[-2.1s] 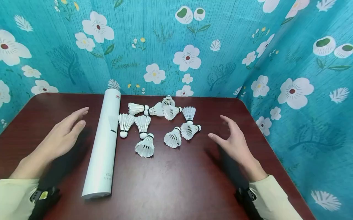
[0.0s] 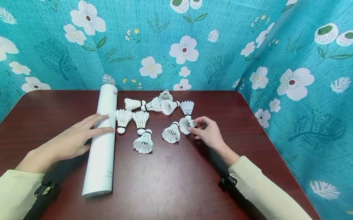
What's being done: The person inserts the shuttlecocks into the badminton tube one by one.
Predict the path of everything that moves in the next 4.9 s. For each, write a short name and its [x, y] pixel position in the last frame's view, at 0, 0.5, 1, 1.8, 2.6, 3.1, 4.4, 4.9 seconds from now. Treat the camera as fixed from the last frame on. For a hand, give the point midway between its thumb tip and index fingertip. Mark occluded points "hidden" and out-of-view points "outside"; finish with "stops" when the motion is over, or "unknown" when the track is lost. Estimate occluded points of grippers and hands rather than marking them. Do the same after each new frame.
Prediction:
white badminton tube: [103, 139] [103, 139] [102, 139] [98, 132] [97, 117] [90, 109] stops
white feather shuttlecock: [187, 125] [187, 125] [192, 126] [203, 123] [207, 109] [203, 101] [159, 86] [151, 90]
left hand: [105, 137] [104, 137] [105, 140] [103, 135] [101, 119] [96, 112] [101, 112] [103, 112]
right hand: [194, 126] [194, 126] [200, 125] [215, 121] [221, 109] [218, 101] [176, 84] [165, 87]

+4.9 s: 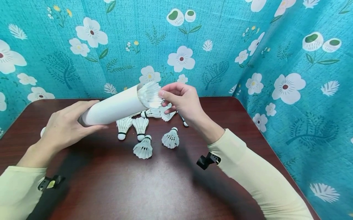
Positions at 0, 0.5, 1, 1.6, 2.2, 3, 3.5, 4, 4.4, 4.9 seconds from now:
right hand: [162, 92] [159, 93] [166, 89] [162, 101] [160, 102] [164, 102] [174, 117] [175, 136] [176, 139] [179, 139]

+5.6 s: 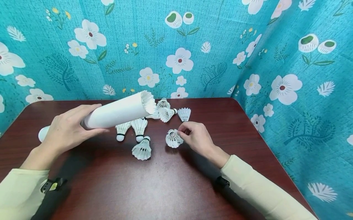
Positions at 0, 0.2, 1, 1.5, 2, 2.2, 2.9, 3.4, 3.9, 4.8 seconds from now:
white feather shuttlecock: [174, 138] [175, 135] [185, 112] [181, 105] [169, 106] [164, 107] [156, 109] stops
right hand: [182, 133] [183, 130] [197, 109] [195, 102] [183, 103] [176, 105] [165, 106] [166, 104] [163, 109] [158, 111]

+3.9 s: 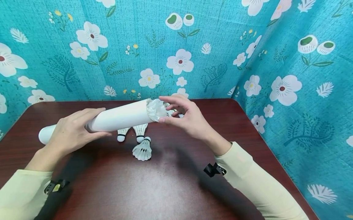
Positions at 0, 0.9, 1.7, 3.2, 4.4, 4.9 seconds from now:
white feather shuttlecock: [142, 150] [142, 150] [142, 150] [142, 150] [147, 150] [153, 149]
right hand: [163, 109] [159, 112] [163, 120] [150, 151] [159, 146] [163, 146]

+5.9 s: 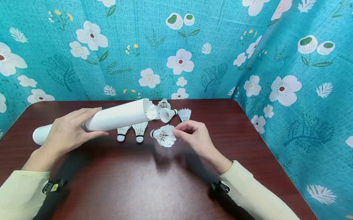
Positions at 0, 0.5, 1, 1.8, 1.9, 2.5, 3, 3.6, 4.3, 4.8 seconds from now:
white feather shuttlecock: [164, 136] [168, 129] [171, 121] [161, 112] [159, 112] [156, 114] stops
right hand: [177, 132] [182, 126] [186, 118] [175, 110] [173, 110] [165, 111] [164, 106] [161, 112] stops

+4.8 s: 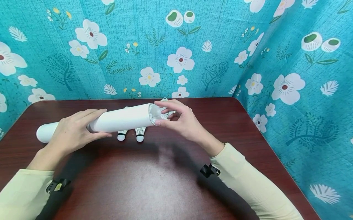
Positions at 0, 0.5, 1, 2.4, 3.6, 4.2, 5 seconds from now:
bluish-white shuttlecock: [185, 120] [185, 120] [185, 120] [185, 120] [189, 119] [191, 117] [184, 109]
right hand: [159, 113] [157, 115] [162, 112] [189, 107] [197, 114] [200, 117] [197, 112]

